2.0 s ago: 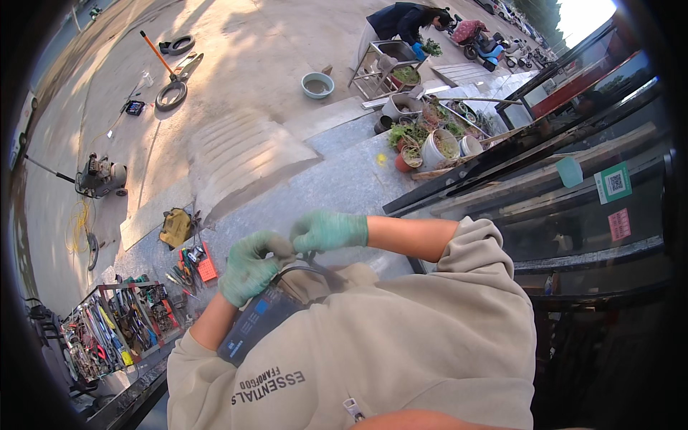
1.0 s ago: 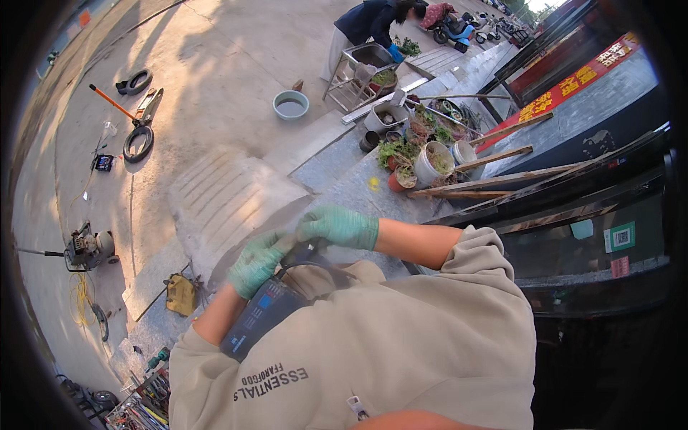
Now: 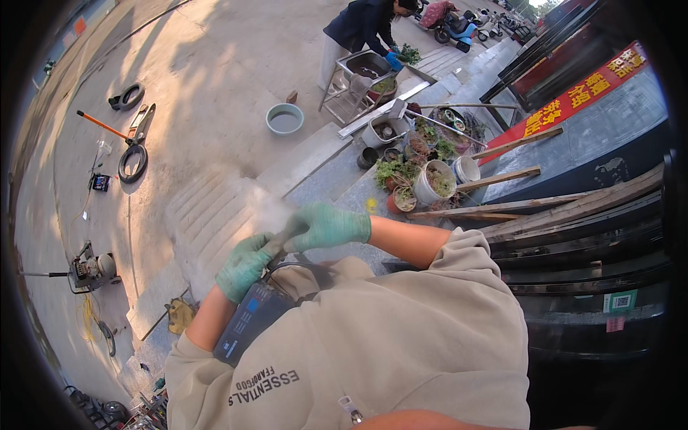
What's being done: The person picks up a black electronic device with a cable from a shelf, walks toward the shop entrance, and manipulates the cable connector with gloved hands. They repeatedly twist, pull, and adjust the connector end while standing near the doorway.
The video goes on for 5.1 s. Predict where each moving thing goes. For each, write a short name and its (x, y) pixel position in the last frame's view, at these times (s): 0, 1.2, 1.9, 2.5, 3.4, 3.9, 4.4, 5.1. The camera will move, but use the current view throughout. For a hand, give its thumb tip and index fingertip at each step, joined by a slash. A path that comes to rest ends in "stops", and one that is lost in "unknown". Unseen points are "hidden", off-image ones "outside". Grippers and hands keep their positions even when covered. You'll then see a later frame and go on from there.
black battery charger with cable: (253, 319) (219, 320) (228, 325) (226, 322) (226, 332) (227, 332) (235, 334) (234, 337)
left hand: (278, 240)/(283, 252) (248, 246)/(251, 243) (228, 227)/(248, 233) (241, 232)/(247, 231) (238, 244)/(248, 249) (248, 251)/(250, 253) (239, 246)/(235, 235) (236, 240)/(245, 245)
right hand: (290, 245)/(292, 241) (256, 230)/(261, 239) (250, 217)/(242, 216) (252, 227)/(255, 228) (252, 239)/(247, 229) (251, 244)/(253, 238) (248, 218)/(251, 215) (250, 234)/(255, 227)

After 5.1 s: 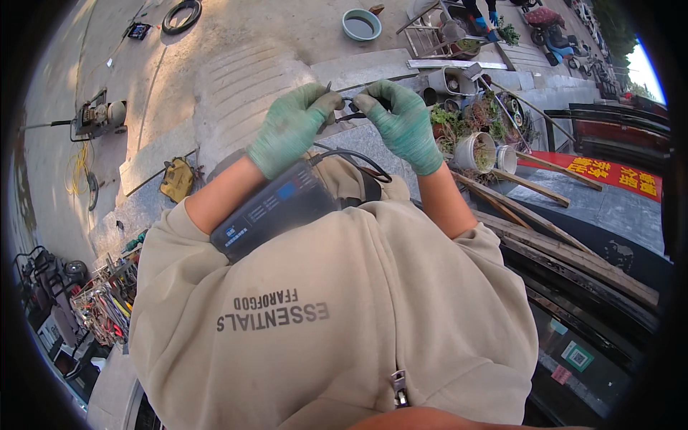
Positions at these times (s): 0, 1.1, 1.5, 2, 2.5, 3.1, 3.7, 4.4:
black battery charger with cable: (275, 211) (281, 217) (279, 219) (277, 219) (278, 217) (276, 201) (277, 195) (281, 194)
left hand: (337, 99)/(338, 110) (341, 104)/(345, 118) (340, 104)/(345, 122) (345, 114)/(343, 119) (349, 123)/(349, 110) (337, 109)/(340, 103) (342, 103)/(339, 115) (343, 95)/(346, 100)
right hand: (357, 100)/(360, 96) (396, 84)/(381, 76) (396, 76)/(381, 89) (372, 107)/(369, 99) (372, 85)/(371, 92) (358, 107)/(361, 97) (361, 113)/(358, 104) (370, 76)/(359, 87)

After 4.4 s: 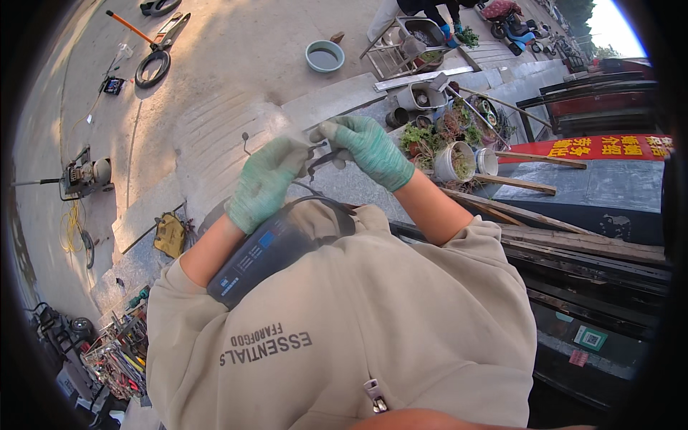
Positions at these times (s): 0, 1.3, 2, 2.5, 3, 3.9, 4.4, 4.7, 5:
left hand: (302, 153)/(307, 156) (289, 152)/(296, 154) (291, 162)/(293, 165) (285, 160)/(289, 160) (295, 152)/(302, 152) (299, 134)/(305, 131) (311, 142)/(316, 138) (311, 147)/(313, 138) (307, 143)/(308, 133)
right hand: (324, 130)/(317, 140) (296, 176)/(310, 168) (300, 178)/(309, 177) (303, 171)/(305, 183) (328, 155)/(322, 178) (335, 141)/(331, 144) (329, 146)/(325, 145) (337, 142)/(335, 152) (332, 149)/(327, 162)

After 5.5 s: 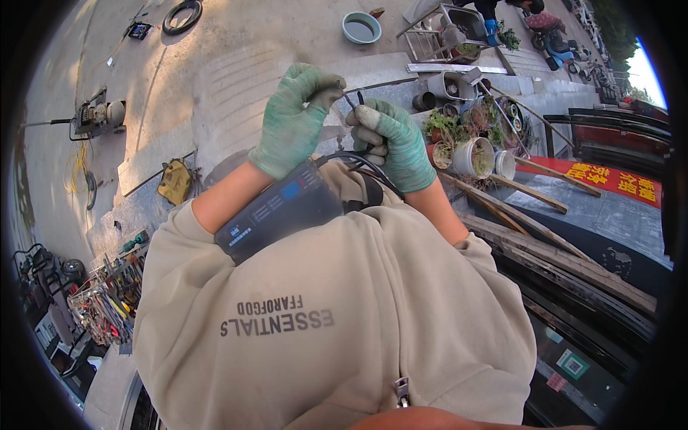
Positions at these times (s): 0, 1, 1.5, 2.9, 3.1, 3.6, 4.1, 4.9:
black battery charger with cable: (277, 212) (278, 219) (281, 221) (281, 221) (279, 222) (281, 226) (274, 227) (271, 230)
left hand: (333, 93)/(340, 84) (345, 116)/(348, 122) (342, 110)/(348, 115) (342, 106)/(350, 108) (341, 108)/(350, 105) (330, 112)/(340, 98) (320, 100)/(330, 90) (323, 103)/(337, 97)
right hand: (363, 108)/(354, 120) (368, 123)/(368, 108) (378, 107)/(371, 115) (363, 121)/(364, 109) (365, 116)/(366, 113) (364, 125)/(351, 137) (369, 116)/(350, 126) (347, 120)/(338, 111)

